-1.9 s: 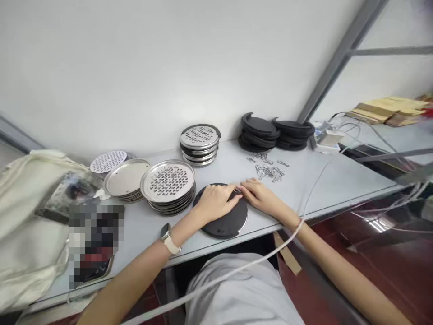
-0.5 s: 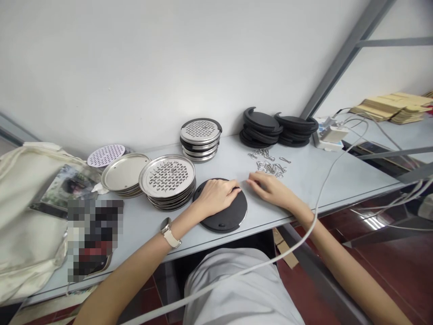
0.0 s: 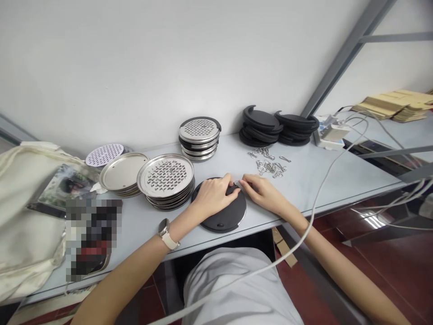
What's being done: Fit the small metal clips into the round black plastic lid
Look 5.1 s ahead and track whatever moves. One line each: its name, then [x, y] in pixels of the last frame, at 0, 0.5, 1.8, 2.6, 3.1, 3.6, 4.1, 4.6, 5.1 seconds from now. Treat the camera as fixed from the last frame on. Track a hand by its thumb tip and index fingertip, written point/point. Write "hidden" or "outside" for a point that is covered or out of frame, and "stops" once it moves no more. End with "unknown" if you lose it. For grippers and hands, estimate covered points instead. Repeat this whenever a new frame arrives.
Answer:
left hand: [238, 190]/[231, 185] [236, 193]/[232, 188] [238, 196]/[238, 190] [238, 196]/[237, 191] [238, 196]/[240, 188] [238, 197]/[240, 189] stops
right hand: [241, 183]/[246, 192] [239, 185]/[244, 195] [240, 189]/[246, 198] [241, 189]/[247, 197] [240, 188]/[242, 197] [240, 188]/[238, 195] [240, 189]/[238, 196] [241, 191]/[243, 198] [240, 191]/[248, 202]

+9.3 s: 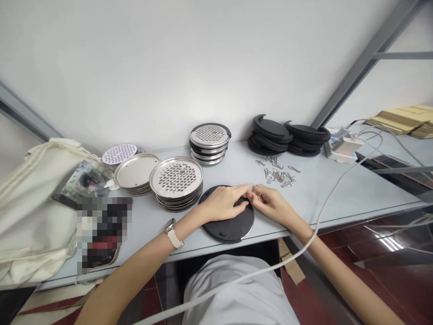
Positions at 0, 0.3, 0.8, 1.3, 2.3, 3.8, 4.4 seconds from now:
left hand: [246, 204]/[252, 199] [247, 203]/[249, 194] [247, 203]/[250, 192] [247, 203]/[251, 193] [246, 204]/[244, 198] stops

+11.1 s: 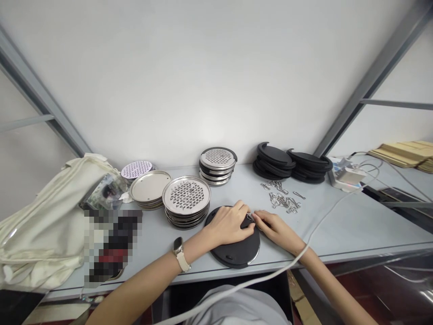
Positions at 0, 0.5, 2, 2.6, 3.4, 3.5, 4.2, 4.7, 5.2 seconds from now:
right hand: [252, 216]/[258, 229] [253, 219]/[259, 231] [254, 218]/[263, 229] [254, 218]/[265, 228] [259, 214]/[271, 224] [258, 213]/[268, 224] [253, 218]/[259, 230] stops

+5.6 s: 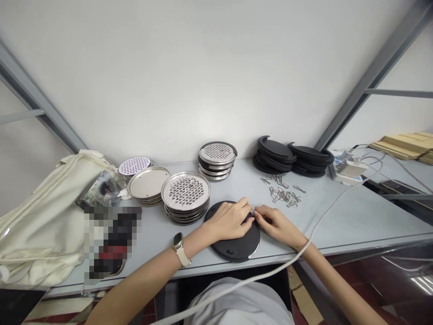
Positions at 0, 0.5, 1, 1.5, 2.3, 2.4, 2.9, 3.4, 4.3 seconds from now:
right hand: [254, 214]/[262, 226] [254, 210]/[263, 221] [253, 213]/[259, 226] [253, 214]/[257, 225] [253, 214]/[257, 225] [253, 214]/[257, 225] [253, 214]/[257, 223] [253, 213]/[254, 222] [254, 214]/[259, 223]

